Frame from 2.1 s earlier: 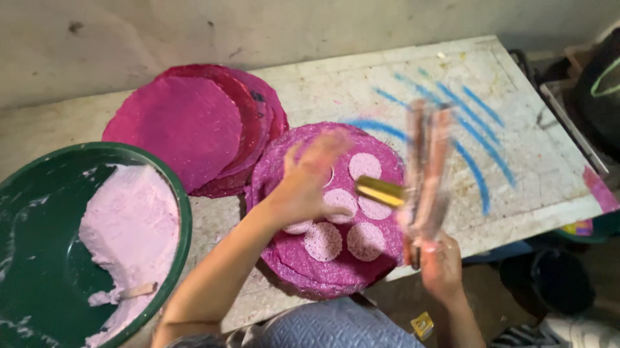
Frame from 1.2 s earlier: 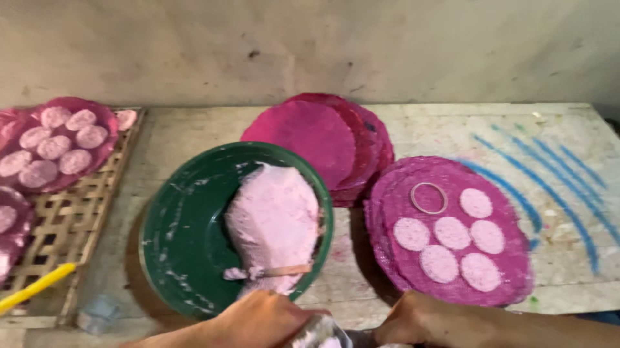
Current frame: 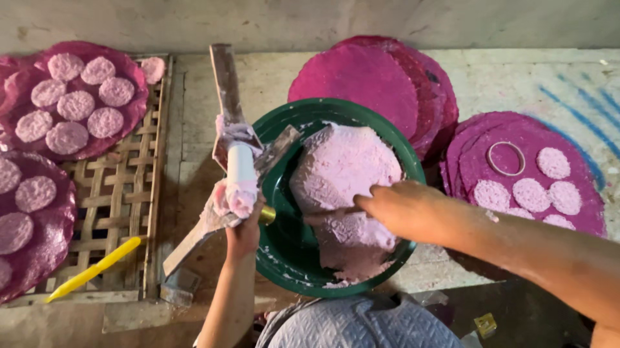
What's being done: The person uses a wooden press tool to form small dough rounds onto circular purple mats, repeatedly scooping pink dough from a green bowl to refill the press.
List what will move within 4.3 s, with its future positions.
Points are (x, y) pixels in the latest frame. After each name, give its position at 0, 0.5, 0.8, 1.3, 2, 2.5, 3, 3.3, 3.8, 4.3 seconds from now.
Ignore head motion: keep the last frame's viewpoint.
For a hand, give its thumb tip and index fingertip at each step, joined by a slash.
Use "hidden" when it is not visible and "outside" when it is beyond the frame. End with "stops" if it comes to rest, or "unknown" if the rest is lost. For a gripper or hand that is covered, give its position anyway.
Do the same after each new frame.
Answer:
wooden dough press with brass nozzle: (234, 179) (241, 177) (250, 170) (323, 204) (327, 194) (321, 194) (316, 187) (274, 173) (313, 189) (279, 150)
wooden-handled dough spatula: (341, 212) (357, 221) (376, 248) (407, 207) (356, 210) (354, 216) (342, 203) (375, 193) (345, 211) (338, 205)
left hand: (263, 194)/(244, 182) (268, 194)/(258, 180) (278, 181)/(267, 164) (330, 228)/(327, 166) (345, 217)/(335, 175) (335, 204)/(319, 168) (335, 209)/(319, 152) (308, 192)/(299, 164) (325, 204)/(320, 171) (296, 169)/(271, 116)
right hand: (375, 216)/(368, 209) (378, 231)/(365, 222) (412, 248)/(383, 250) (439, 210)/(425, 198) (389, 235)/(375, 218) (379, 233)/(363, 207) (371, 220)/(367, 206) (447, 234)/(413, 206) (384, 230)/(373, 213) (363, 230)/(353, 206)

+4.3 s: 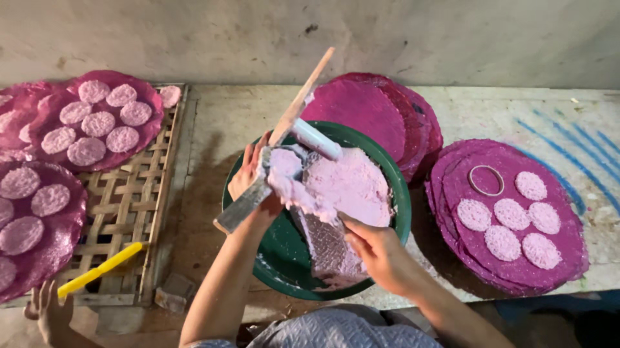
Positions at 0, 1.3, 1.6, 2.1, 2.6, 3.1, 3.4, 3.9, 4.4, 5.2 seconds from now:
wooden dough press with brass nozzle: (276, 159) (490, 246) (580, 255) (587, 249) (538, 241) (590, 243) outside outside outside outside
small white ring mold: (486, 181) (486, 181) (486, 181) (486, 181) (486, 181) (486, 181) (486, 181) (486, 181) (501, 188) (496, 196)
wooden-handled dough spatula: (329, 215) (354, 257) stops
round purple mat with dough rounds: (512, 213) (512, 213) (512, 213) (512, 213) (512, 213) (512, 213) (512, 213) (512, 213) (527, 217) (544, 200)
left hand: (291, 177)/(270, 130) (486, 290)/(488, 270) (557, 301)/(566, 275) (551, 288)/(552, 262) (549, 272)/(541, 254) (527, 289)/(527, 272) (604, 278)/(609, 249) (607, 298)/(602, 282) (514, 183)/(491, 153) (502, 208)/(502, 204)
right hand: (351, 234)/(342, 212) outside outside outside outside outside outside outside outside outside

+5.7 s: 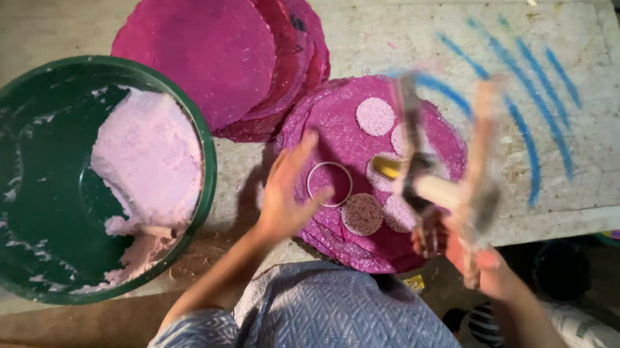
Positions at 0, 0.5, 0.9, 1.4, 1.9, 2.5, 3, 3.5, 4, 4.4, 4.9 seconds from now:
wooden dough press with brass nozzle: (441, 189) (390, 194) (378, 174) (360, 176) (346, 157) (350, 158) (374, 156) (469, 165) (391, 159) (352, 121) (359, 117)
small white ring mold: (329, 184) (329, 184) (329, 184) (329, 184) (329, 184) (329, 184) (329, 184) (330, 165) (335, 141) stops
left hand: (329, 189)/(310, 137) (278, 154)/(304, 126) (269, 122)/(287, 105) (262, 124)/(277, 117) (246, 101)/(265, 99) (258, 99)/(275, 100) (258, 112)/(286, 91) (341, 189)/(323, 124) (289, 64)/(356, 60) (254, 54)/(279, 68) (272, 64)/(290, 74)
right hand: (484, 247)/(419, 218) (451, 209)/(419, 236) (428, 179)/(421, 199) (390, 177)/(396, 218) (378, 173)/(382, 196) (386, 169)/(400, 206) (418, 186)/(395, 197) (498, 217)/(435, 185) (435, 180)/(401, 204) (388, 125)/(397, 162) (387, 118)/(397, 139)

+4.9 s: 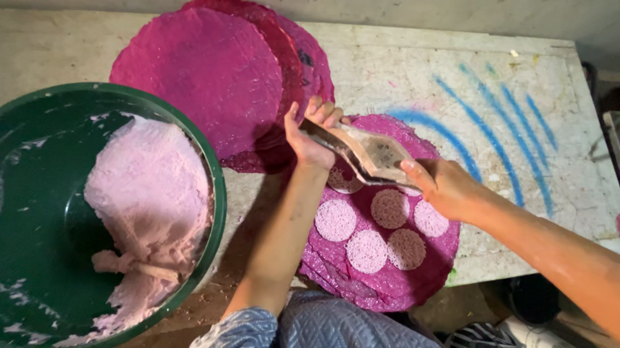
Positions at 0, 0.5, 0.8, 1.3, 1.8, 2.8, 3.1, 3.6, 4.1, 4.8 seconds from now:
wooden dough press with brass nozzle: (371, 157) (360, 161) (361, 149) (314, 132) (238, 108) (227, 123) stops
small white ring mold: (344, 176) (344, 176) (344, 176) (344, 176) (346, 178) (350, 183) (283, 229) (254, 231) (259, 235) (265, 240)
round purple mat with dough rounds: (386, 206) (386, 206) (386, 206) (386, 206) (386, 206) (386, 206) (386, 206) (373, 207) (368, 215) (347, 206)
left hand: (292, 103)/(309, 114) (282, 100)/(303, 117) (285, 93)/(307, 108) (191, 102)/(230, 66) (245, 216)/(232, 189) (362, 205)/(340, 152) (302, 248)/(265, 202) (246, 246)/(228, 220) (310, 227)/(297, 215) (302, 254)/(292, 251)
right hand: (404, 162)/(408, 180) (394, 168)/(399, 195) (400, 158)/(407, 185) (357, 149)/(357, 156) (267, 115)/(277, 114) (527, 301)/(529, 295) (479, 277)/(485, 265) (445, 204)/(450, 195) (444, 196)/(450, 195) (436, 179)/(438, 175)

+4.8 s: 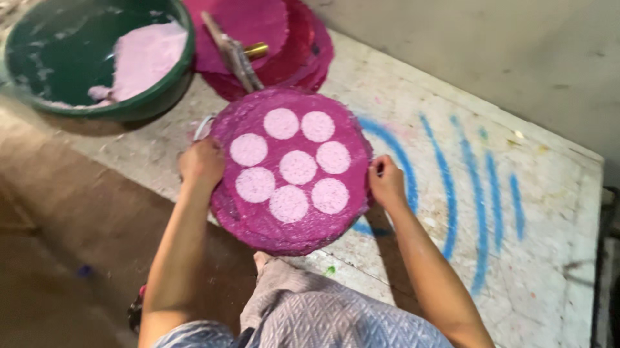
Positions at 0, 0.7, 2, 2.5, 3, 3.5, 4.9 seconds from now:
wooden dough press with brass nozzle: (235, 58) (235, 58) (235, 58) (235, 58) (235, 58) (251, 20) (12, 106)
small white ring mold: (203, 129) (203, 129) (203, 129) (203, 129) (203, 129) (199, 112) (216, 130)
round purple mat with dough rounds: (296, 167) (303, 168) (560, 190) (509, 162) stops
left hand: (219, 148)/(217, 147) (233, 144)/(227, 142) (482, 181)/(487, 170) (255, 154)/(237, 138) (207, 144)/(204, 135) (196, 128)/(196, 125) (25, 89)/(50, 87)
right hand: (370, 166)/(375, 164) (372, 153)/(365, 147) (522, 241)/(519, 229) (454, 200)/(463, 184) (257, 83)/(262, 62) (255, 51)/(271, 41) (73, 119)/(95, 114)

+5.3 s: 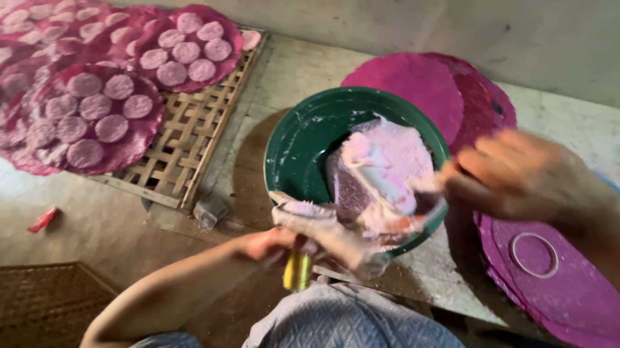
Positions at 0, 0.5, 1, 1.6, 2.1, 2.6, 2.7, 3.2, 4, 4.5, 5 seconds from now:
wooden dough press with brass nozzle: (329, 224) (278, 152) (280, 156) (284, 138) (397, 182) (407, 166) (393, 149) (393, 138) (417, 138) (388, 155) (349, 155)
wooden-handled dough spatula: (397, 225) (346, 213) (342, 182) (361, 239) (424, 203) (430, 146) (438, 174) (431, 184) (447, 185) (436, 204) (415, 182)
left hand: (310, 246)/(339, 245) (296, 175)/(295, 164) (299, 173)/(286, 156) (304, 151)/(292, 129) (393, 211)/(406, 165) (411, 191)/(406, 156) (399, 174)/(396, 156) (407, 166)/(405, 139) (421, 154)/(415, 103) (375, 147)/(389, 114) (358, 177)/(360, 137)
right hand: (462, 173)/(458, 165) (365, 224)/(363, 214) (348, 182)/(347, 181) (395, 239)/(369, 230) (450, 230)/(434, 213) (461, 217)/(463, 177) (462, 238)/(463, 198) (451, 220)/(441, 230) (466, 210)/(455, 192) (468, 211)/(456, 224) (490, 216)/(462, 182)

